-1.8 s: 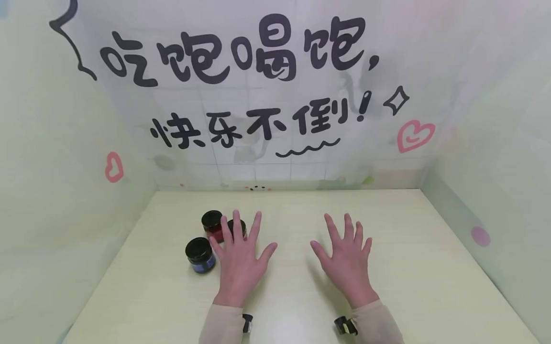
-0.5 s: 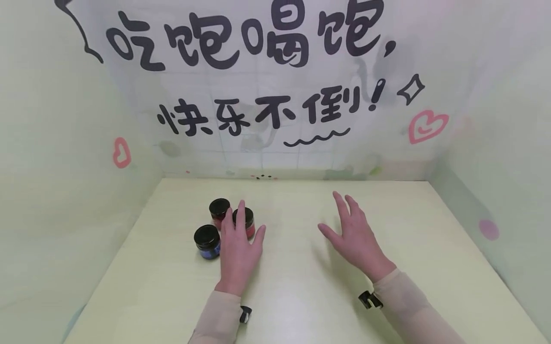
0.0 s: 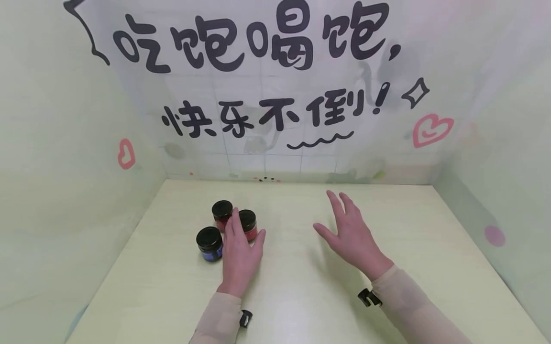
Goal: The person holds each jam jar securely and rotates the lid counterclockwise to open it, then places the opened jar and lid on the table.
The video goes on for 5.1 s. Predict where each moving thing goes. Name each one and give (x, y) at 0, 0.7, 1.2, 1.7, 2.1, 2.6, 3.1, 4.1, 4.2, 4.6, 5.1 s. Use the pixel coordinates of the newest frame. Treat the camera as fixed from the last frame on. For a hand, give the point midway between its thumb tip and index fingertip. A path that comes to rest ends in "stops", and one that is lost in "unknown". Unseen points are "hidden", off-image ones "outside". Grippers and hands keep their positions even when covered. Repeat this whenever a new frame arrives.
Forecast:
small glass jam jar with red label: (248, 228) (248, 229) (245, 229) (247, 227) (251, 227) (255, 225) (261, 224) (275, 228) (276, 229) (279, 231) (285, 234)
black jar lid with white inside: (245, 218) (246, 218) (245, 218) (246, 217) (251, 217) (257, 217) (263, 215) (282, 217) (284, 217) (287, 220) (295, 225)
left hand: (242, 218) (239, 220) (240, 225) (242, 223) (250, 226) (254, 227) (260, 224) (276, 227) (277, 228) (280, 231) (287, 233)
right hand: (315, 209) (306, 204) (298, 205) (292, 204) (291, 203) (292, 201) (290, 201) (287, 202) (286, 203) (284, 206) (285, 216)

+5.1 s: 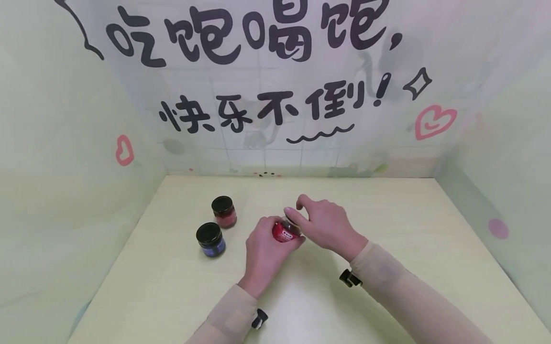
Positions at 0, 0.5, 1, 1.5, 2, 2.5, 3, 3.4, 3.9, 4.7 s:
small glass jam jar with red label: (285, 230) (293, 232) (293, 233) (293, 234) (294, 233) (293, 232) (294, 233) (294, 233) (294, 236) (294, 237)
black jar lid with white inside: (294, 221) (302, 220) (303, 221) (303, 221) (303, 220) (303, 220) (304, 219) (305, 219) (306, 222) (303, 224)
left hand: (287, 229) (295, 234) (295, 236) stops

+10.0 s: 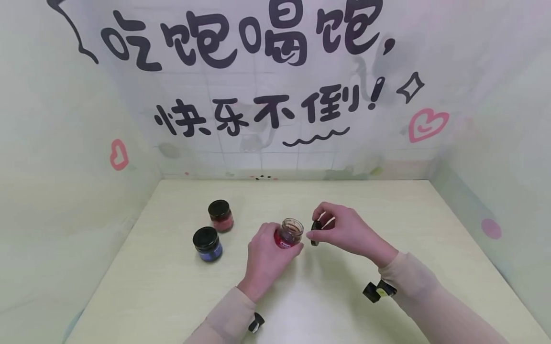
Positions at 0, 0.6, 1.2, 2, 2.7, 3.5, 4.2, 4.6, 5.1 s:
small glass jam jar with red label: (289, 234) (281, 225) (277, 217) (271, 206) (270, 202) stops
black jar lid with white inside: (316, 232) (337, 242) (362, 250) (407, 252) (438, 255) (451, 259) stops
left hand: (286, 238) (278, 227) (275, 218) (269, 208) (269, 204) (267, 199) (267, 199) (266, 195) (263, 193)
right hand: (304, 229) (329, 240) (358, 253) (400, 261) (424, 256) (440, 257) (440, 259) (434, 249) (414, 236)

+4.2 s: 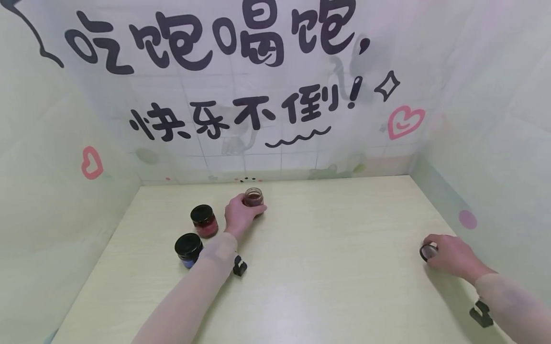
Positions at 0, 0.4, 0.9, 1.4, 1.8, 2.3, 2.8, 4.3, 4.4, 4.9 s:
left hand: (251, 201) (250, 197) (247, 196) (247, 200) (245, 205) (242, 214) (239, 221) (190, 239) (187, 239) (182, 241)
right hand: (420, 252) (414, 243) (395, 231) (371, 223) (355, 219) (338, 217) (322, 217) (282, 223) (280, 224) (274, 221)

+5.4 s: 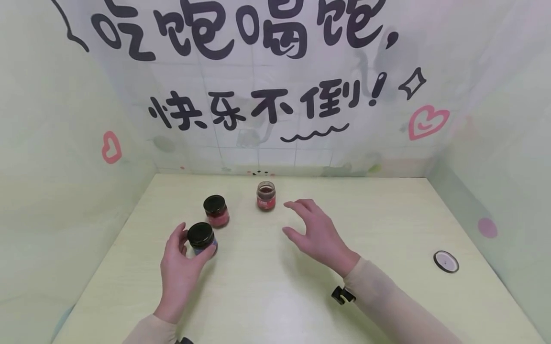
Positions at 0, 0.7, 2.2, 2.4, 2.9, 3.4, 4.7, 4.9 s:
blue-labelled jam jar with black lid: (202, 240) (203, 241) (206, 243) (210, 243) (220, 242) (227, 242) (244, 244) (245, 245)
left hand: (192, 233) (195, 238) (205, 241) (208, 241) (217, 239) (225, 239) (244, 242) (245, 243)
right hand: (278, 216) (269, 214) (261, 215) (259, 216) (258, 214) (256, 213) (249, 213) (247, 216)

